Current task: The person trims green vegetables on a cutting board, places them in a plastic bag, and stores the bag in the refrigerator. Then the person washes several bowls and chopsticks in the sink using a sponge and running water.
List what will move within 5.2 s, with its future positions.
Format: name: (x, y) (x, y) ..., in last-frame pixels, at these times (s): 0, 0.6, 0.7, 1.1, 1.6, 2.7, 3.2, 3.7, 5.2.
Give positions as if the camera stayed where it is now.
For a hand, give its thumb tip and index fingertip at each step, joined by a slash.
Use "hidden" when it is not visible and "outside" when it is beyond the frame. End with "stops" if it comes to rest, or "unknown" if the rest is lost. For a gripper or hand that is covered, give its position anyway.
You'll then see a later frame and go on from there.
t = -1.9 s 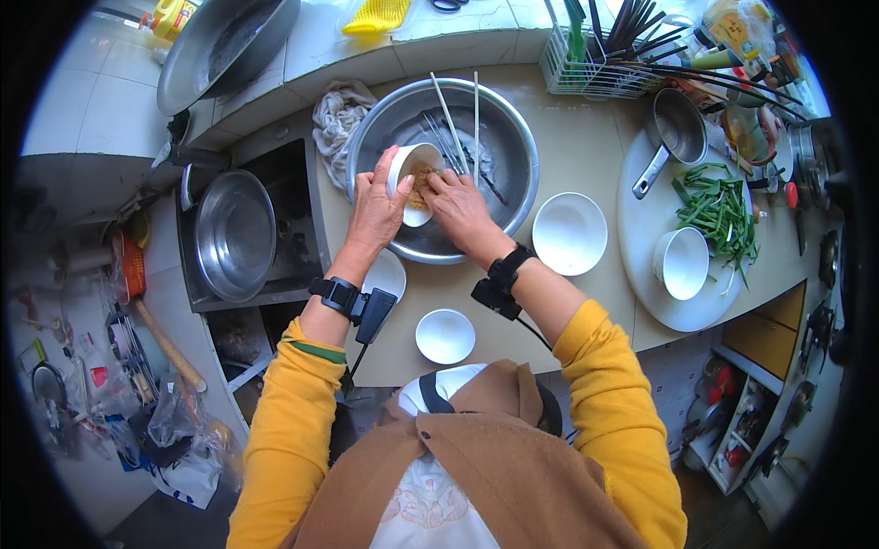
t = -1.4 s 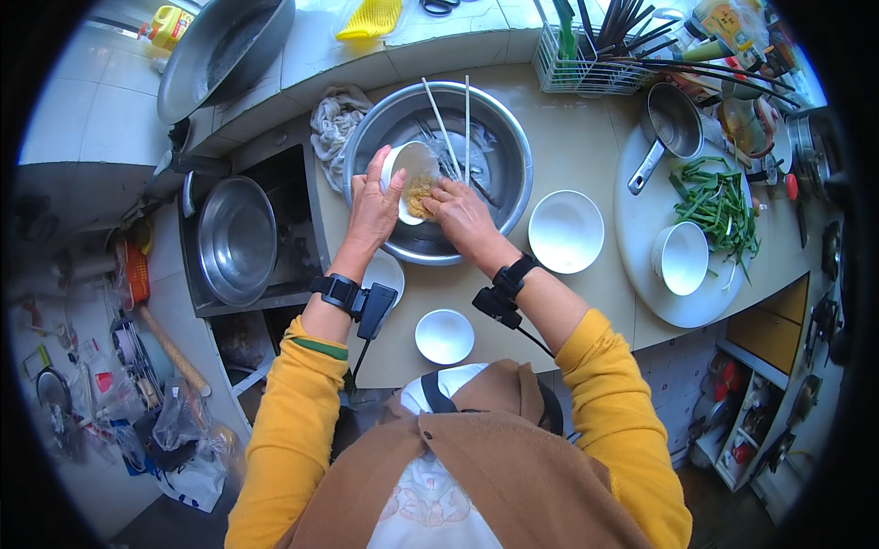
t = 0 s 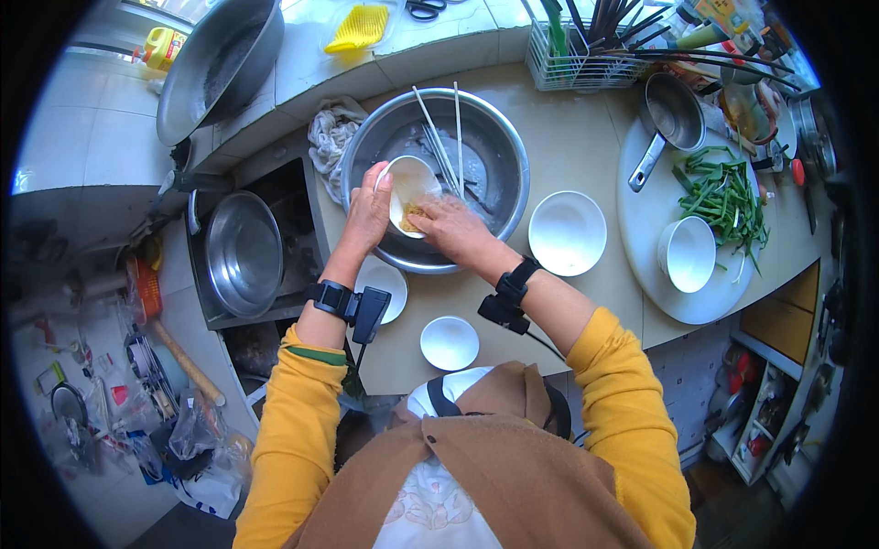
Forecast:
right hand: (421, 233)/(409, 218) (415, 228)/(406, 219) (405, 230)/(393, 224) (415, 226)/(405, 218) (412, 220)/(408, 219) (400, 224)/(394, 221) (389, 204)/(384, 203) (425, 234)/(409, 222) (417, 242)/(399, 232)

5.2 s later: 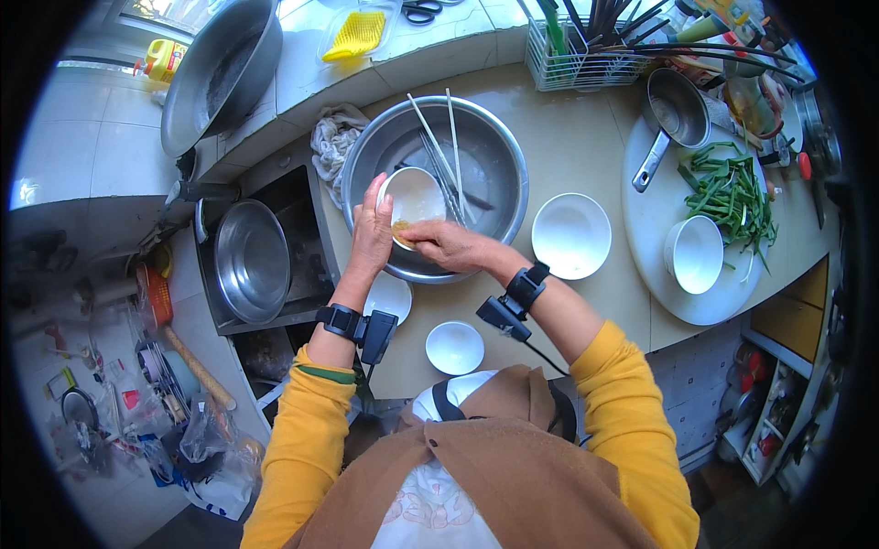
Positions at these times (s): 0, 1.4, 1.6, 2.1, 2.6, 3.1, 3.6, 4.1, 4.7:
yellow dish sponge: (402, 232) (414, 230) (422, 230) (400, 223) (399, 223) (408, 224) (405, 223) (416, 222) (396, 189)
right hand: (421, 248)/(402, 238) (428, 228)/(416, 227) (437, 242)/(422, 235) (409, 251)/(398, 236) (408, 248)/(400, 238) (418, 247)/(406, 234) (415, 244)/(402, 235) (429, 230)/(417, 227) (407, 199)/(397, 193)

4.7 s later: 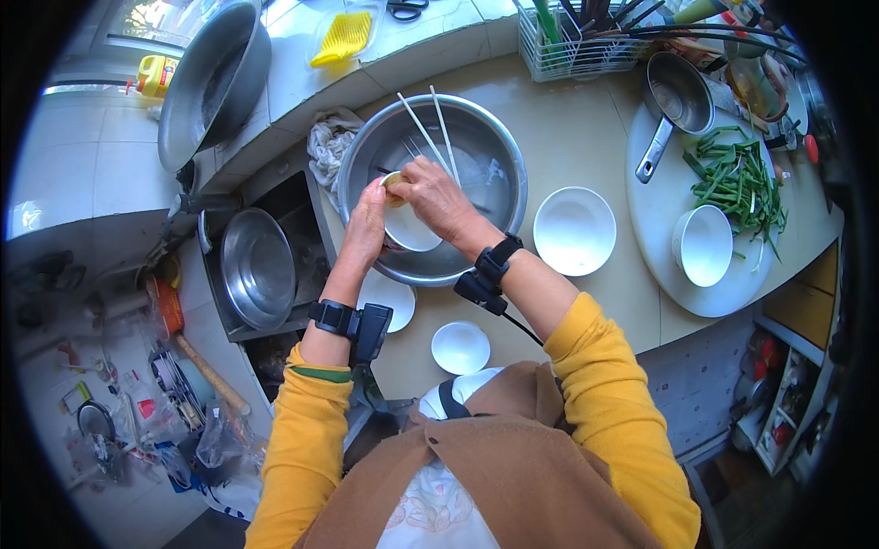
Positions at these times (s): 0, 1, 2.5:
yellow dish sponge: (394, 191) hidden (413, 235)
left hand: (377, 187)/(385, 182) (392, 205)/(372, 180) (383, 200)/(380, 185)
right hand: (406, 200)/(395, 195) (405, 243)/(398, 232) (429, 241)/(414, 233)

